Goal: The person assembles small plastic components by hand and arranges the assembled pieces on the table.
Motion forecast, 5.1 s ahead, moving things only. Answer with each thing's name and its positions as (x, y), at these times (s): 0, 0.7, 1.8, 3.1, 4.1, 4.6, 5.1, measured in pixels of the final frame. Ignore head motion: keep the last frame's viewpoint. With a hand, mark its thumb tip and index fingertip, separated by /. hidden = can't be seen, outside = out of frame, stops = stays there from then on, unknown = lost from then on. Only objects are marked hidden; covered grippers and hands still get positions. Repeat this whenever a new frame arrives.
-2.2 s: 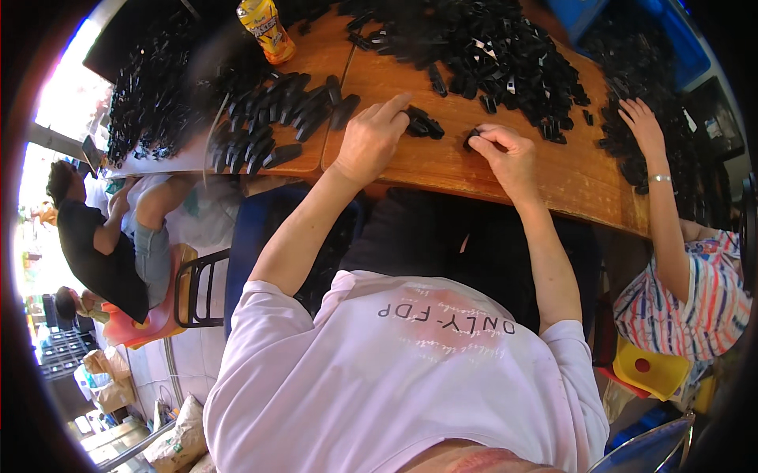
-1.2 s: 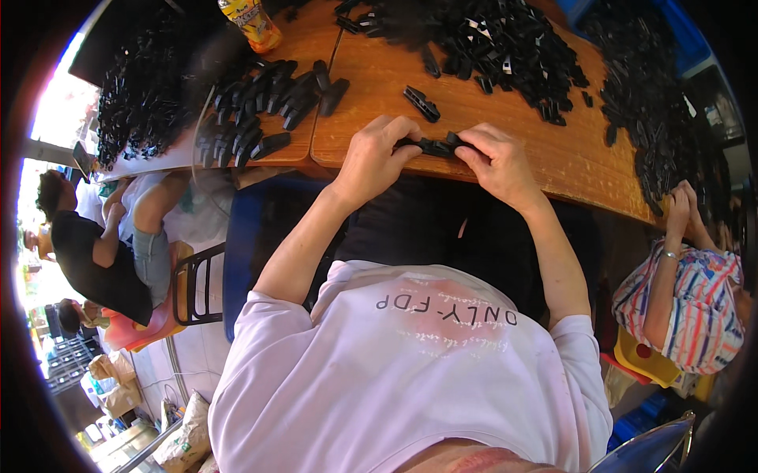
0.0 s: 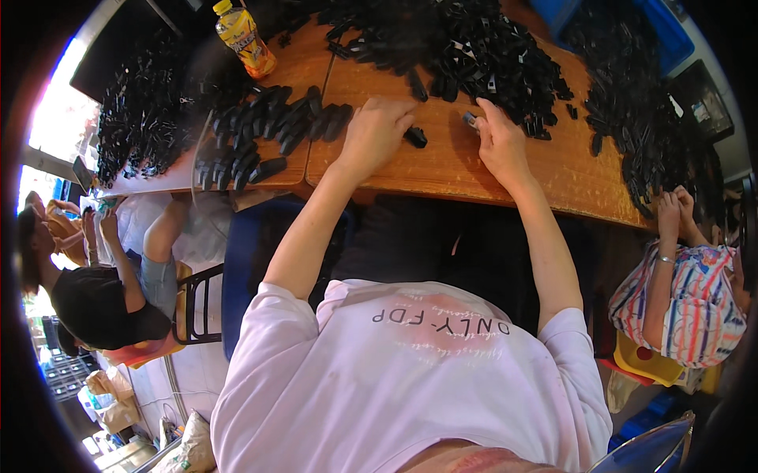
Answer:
black oblong plastic shell: (412, 135) (405, 144) (361, 113) (288, 110) stops
black oblong plastic shell: hidden hidden hidden hidden (417, 137) (402, 129) (388, 118)
small black plastic clip: (470, 121) (435, 136) hidden hidden hidden hidden hidden
small black plastic clip: hidden hidden hidden (463, 130) (453, 150) hidden hidden
small black plastic clip: hidden hidden hidden hidden (443, 119) (443, 119) (468, 111)
left hand: (410, 117)/(409, 103) (397, 148)/(400, 130) (353, 118)/(352, 102) (431, 90)/(443, 79) (416, 149)/(432, 128) (410, 148)/(427, 123) (388, 67)/(388, 49)
right hand: (477, 116)/(473, 104) (445, 144)/(441, 129) (468, 105)/(475, 92) (465, 135)/(468, 124) (456, 160)/(458, 150) (427, 149)/(432, 139) (451, 104)/(466, 98)

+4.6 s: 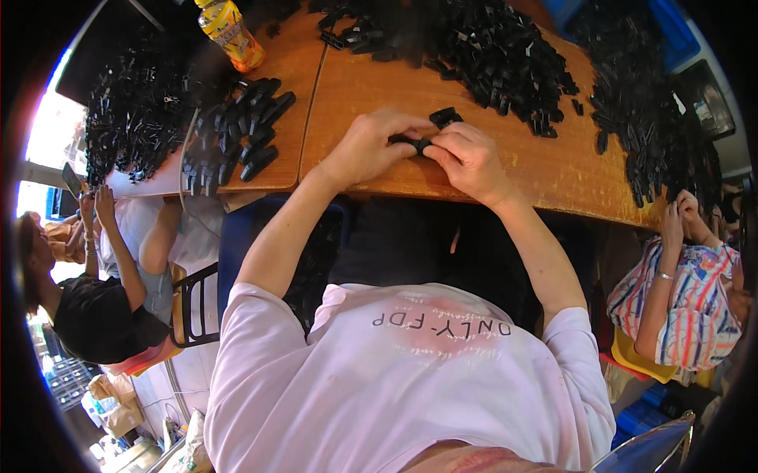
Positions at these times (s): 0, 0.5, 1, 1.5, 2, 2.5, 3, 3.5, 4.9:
black oblong plastic shell: hidden hidden (417, 96) (414, 110) (419, 108) (420, 123) stops
black oblong plastic shell: hidden hidden hidden hidden hidden (442, 70) (414, 84) (424, 98) (428, 109)
small black plastic clip: (445, 117) (470, 109) (446, 114) (443, 113) hidden hidden hidden hidden hidden
small black plastic clip: hidden hidden hidden hidden hidden (462, 106) (454, 119) (456, 110) hidden
small black plastic clip: hidden hidden hidden hidden hidden hidden (463, 91) (463, 91) (462, 114)
left hand: (409, 150)/(428, 123) (386, 62)/(386, 42) (409, 97)/(409, 79) (409, 115)/(421, 98) (413, 121)/(425, 99) (427, 84)/(439, 67) (414, 92)/(422, 78) (422, 109)/(433, 91) (405, 87)/(414, 78)
right hand: (428, 151)/(434, 141) (453, 102)/(468, 96) (453, 105)/(460, 108) (444, 121)/(450, 111) (432, 122)/(441, 121) (451, 106)/(455, 98) (462, 118)/(466, 114) (456, 118)/(461, 109) (460, 119)/(466, 104)

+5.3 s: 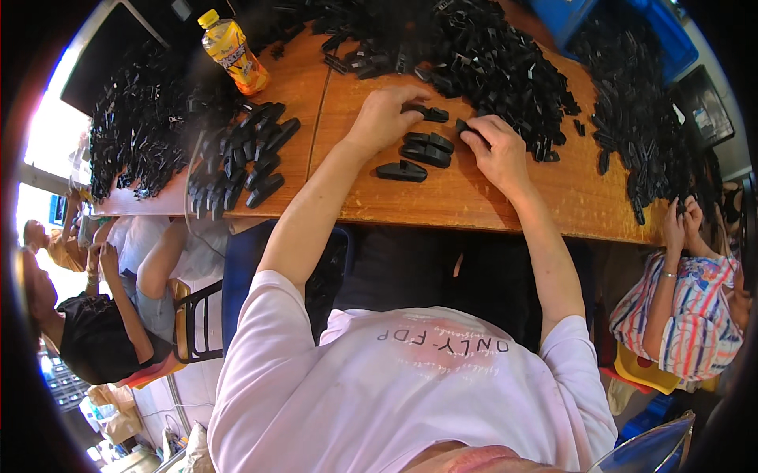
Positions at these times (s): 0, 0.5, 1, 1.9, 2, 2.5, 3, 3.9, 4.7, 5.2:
black oblong plastic shell: (426, 112) (431, 125) (443, 179) stops
black oblong plastic shell: hidden hidden hidden (430, 125) (431, 125) (430, 127) (428, 123) (429, 142) stops
black oblong plastic shell: hidden hidden hidden hidden hidden hidden hidden (410, 93) (431, 121) (440, 125)
small black plastic clip: hidden hidden hidden (485, 143) (484, 141) (454, 133) hidden hidden hidden hidden
small black plastic clip: hidden hidden hidden (448, 110) (448, 110) (448, 110) (448, 110) (454, 125) (457, 119) (461, 128)
left hand: (420, 114)/(425, 94) (427, 127)/(440, 110) (428, 84)/(440, 70) (424, 128)/(433, 108) (424, 128)/(434, 108) (428, 133)/(440, 115) (425, 134)/(439, 115) (396, 102)/(398, 86) (423, 123)/(429, 109) (423, 125)/(429, 115)
right hand: (465, 133)/(469, 125) (445, 134)/(450, 128) (469, 153)/(468, 146) (480, 148)/(491, 145) (480, 144)/(489, 139) (456, 139)/(457, 128) (443, 136)/(444, 130) (453, 133)/(454, 121) (460, 126)/(464, 117) (464, 138)/(465, 129)

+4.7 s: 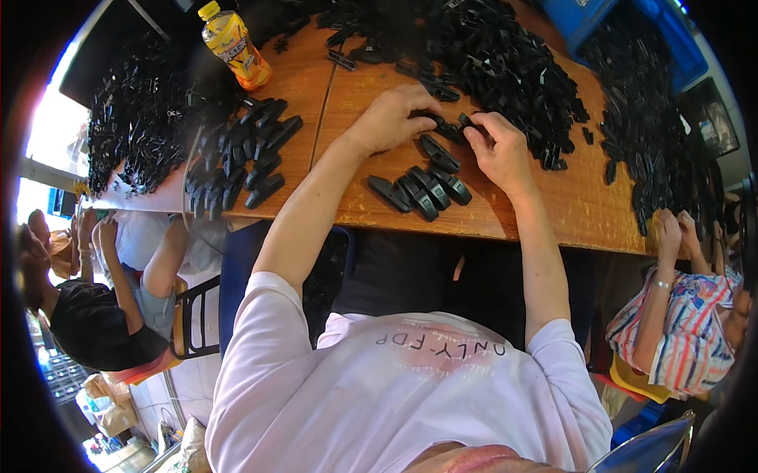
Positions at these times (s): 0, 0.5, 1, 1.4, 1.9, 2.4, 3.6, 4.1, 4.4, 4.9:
black oblong plastic shell: (388, 194) (388, 194) (388, 194) (388, 194) (388, 194) (388, 194) (388, 194) (388, 194) (324, 231) hidden
black oblong plastic shell: (417, 197) (417, 197) (417, 197) (417, 197) (417, 197) (417, 197) (417, 197) (417, 197) (334, 199) hidden
black oblong plastic shell: (442, 125) (450, 129) (450, 133) (450, 130) (450, 144) (450, 144) (450, 144) hidden hidden hidden
black oblong plastic shell: (441, 91) (441, 91) (441, 91) (441, 91) (446, 91) (445, 110) (442, 119) hidden hidden hidden
left hand: (432, 125)/(439, 111) (432, 128)/(438, 117) (435, 130)/(442, 121) (436, 131)/(443, 122) (431, 101)/(443, 84) (434, 113)/(444, 101) (434, 121)/(444, 103) (488, 172)/(479, 133) (413, 158)/(406, 136) (304, 157)/(286, 126)
right hand: (470, 131)/(474, 121) (473, 143)/(475, 134) (479, 142)/(484, 135) (462, 137)/(464, 131) (491, 129)/(480, 114) (479, 131)/(484, 128) (457, 125)/(460, 118) (562, 417)/(558, 428) outside outside

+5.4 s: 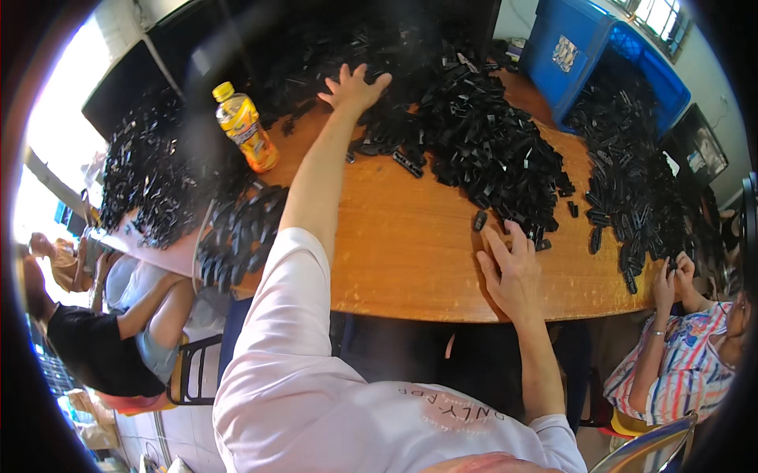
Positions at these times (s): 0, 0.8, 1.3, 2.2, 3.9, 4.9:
black oblong plastic shell: hidden hidden hidden (411, 250) (318, 245) (318, 245)
small black plastic clip: (480, 220) (484, 242) (477, 243) (477, 257) hidden hidden
small black plastic clip: hidden hidden hidden hidden (478, 259) (424, 265)
left hand: (390, 78)/(362, 65) (401, 108)/(393, 91) (389, 143)/(389, 116) (406, 261)/(407, 235) (392, 218)/(399, 199) (407, 267)/(416, 244)
right hand: (489, 253)/(491, 227) (480, 256)/(489, 250) (479, 254)/(475, 244) (469, 261)/(478, 249) (477, 265)/(479, 246) (425, 271)/(429, 267)

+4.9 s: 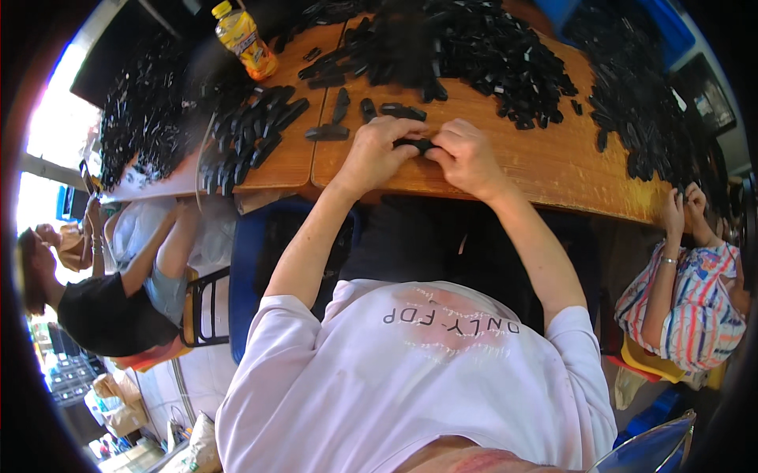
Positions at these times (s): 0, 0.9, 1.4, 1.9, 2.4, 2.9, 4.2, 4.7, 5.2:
black oblong plastic shell: (413, 145) (342, 142) (342, 142) (342, 142) hidden hidden hidden hidden hidden
black oblong plastic shell: (403, 112) (433, 132) (428, 142) (433, 148) (372, 150) (314, 142) (314, 142) hidden hidden
black oblong plastic shell: (368, 110) (368, 110) (368, 110) (368, 110) (368, 110) (383, 129) (409, 145) hidden hidden
black oblong plastic shell: (341, 106) (341, 106) (341, 106) (341, 106) (341, 106) (341, 106) (341, 106) (341, 106) (412, 134)
small black plastic clip: hidden (455, 125) (467, 145) (452, 144) hidden hidden hidden hidden hidden
small black plastic clip: hidden hidden hidden hidden (502, 112) (455, 133) hidden hidden hidden
left hand: (414, 148)/(422, 125) (420, 137)/(428, 123) (417, 147)/(424, 126) (421, 150)/(430, 131) (358, 158)/(366, 139) (391, 132)/(390, 121) (401, 153)/(408, 133) (315, 121)/(320, 99) (403, 137)/(411, 120)
right hand: (432, 152)/(437, 147) (453, 135)/(451, 122) (477, 138)/(472, 127) (459, 152)/(458, 142) (503, 125)/(503, 114) (462, 141)/(454, 122) (421, 150)/(423, 145) (483, 122)/(471, 103) (467, 141)/(469, 131)

